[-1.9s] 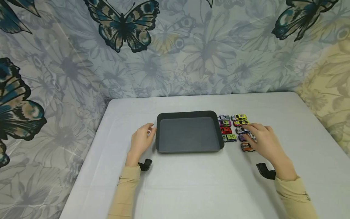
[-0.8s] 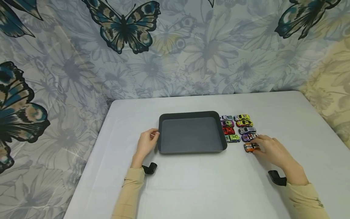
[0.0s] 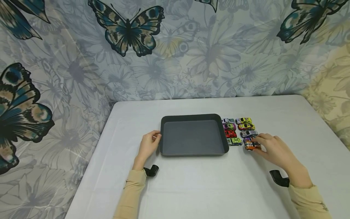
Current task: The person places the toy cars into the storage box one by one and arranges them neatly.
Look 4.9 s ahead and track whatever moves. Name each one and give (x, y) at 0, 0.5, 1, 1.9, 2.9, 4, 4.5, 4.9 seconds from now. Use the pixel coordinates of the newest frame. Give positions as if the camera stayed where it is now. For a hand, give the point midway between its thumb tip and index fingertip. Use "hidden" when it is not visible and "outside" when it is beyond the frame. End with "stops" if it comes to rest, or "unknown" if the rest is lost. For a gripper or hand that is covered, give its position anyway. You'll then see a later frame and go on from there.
orange and white toy car: (253, 145) (243, 133) (226, 123) (198, 120) (181, 123) (172, 123) (169, 124) (169, 124)
right hand: (258, 146) (248, 134) (231, 125) (204, 121) (185, 123) (176, 124) (174, 125) (174, 124)

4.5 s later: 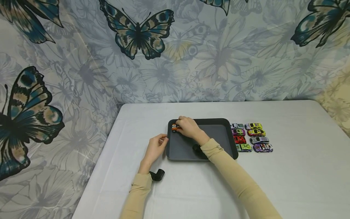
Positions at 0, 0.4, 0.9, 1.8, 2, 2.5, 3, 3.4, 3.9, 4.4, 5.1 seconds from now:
right hand: (181, 128) (181, 128) (181, 128) (180, 128) (180, 126) (192, 120) (212, 117) (233, 120) (259, 131) (272, 145) (273, 149)

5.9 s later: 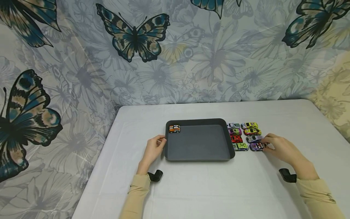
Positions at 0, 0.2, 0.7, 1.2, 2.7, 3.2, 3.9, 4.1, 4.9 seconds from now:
purple and white toy car: (259, 147) (259, 146) (254, 139) (245, 131) (203, 127) (191, 130) (182, 133) (181, 133) (176, 134)
right hand: (268, 147) (268, 147) (264, 140) (253, 133) (209, 129) (198, 132) (188, 134) (187, 134) (183, 135)

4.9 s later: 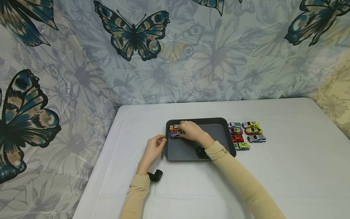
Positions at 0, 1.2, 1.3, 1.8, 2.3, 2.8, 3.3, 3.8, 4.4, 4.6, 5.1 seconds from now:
right hand: (183, 135) (182, 135) (182, 134) (196, 129) (219, 127) (244, 131) (260, 136) (265, 138) stops

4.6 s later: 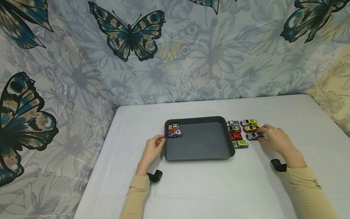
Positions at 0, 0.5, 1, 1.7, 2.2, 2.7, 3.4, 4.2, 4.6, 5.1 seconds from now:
silver toy car: (255, 136) (255, 135) (248, 128) (223, 124) (206, 126) (194, 130) (182, 135) (176, 138) (175, 139) (174, 140)
right hand: (264, 136) (265, 136) (256, 130) (231, 125) (214, 127) (201, 130) (189, 136) (183, 139) (182, 141) (181, 141)

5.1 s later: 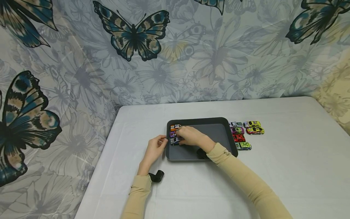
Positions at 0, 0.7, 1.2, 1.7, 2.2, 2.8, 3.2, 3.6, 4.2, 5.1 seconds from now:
right hand: (183, 142) (183, 141) (197, 130) (220, 125) (247, 127) (262, 129) stops

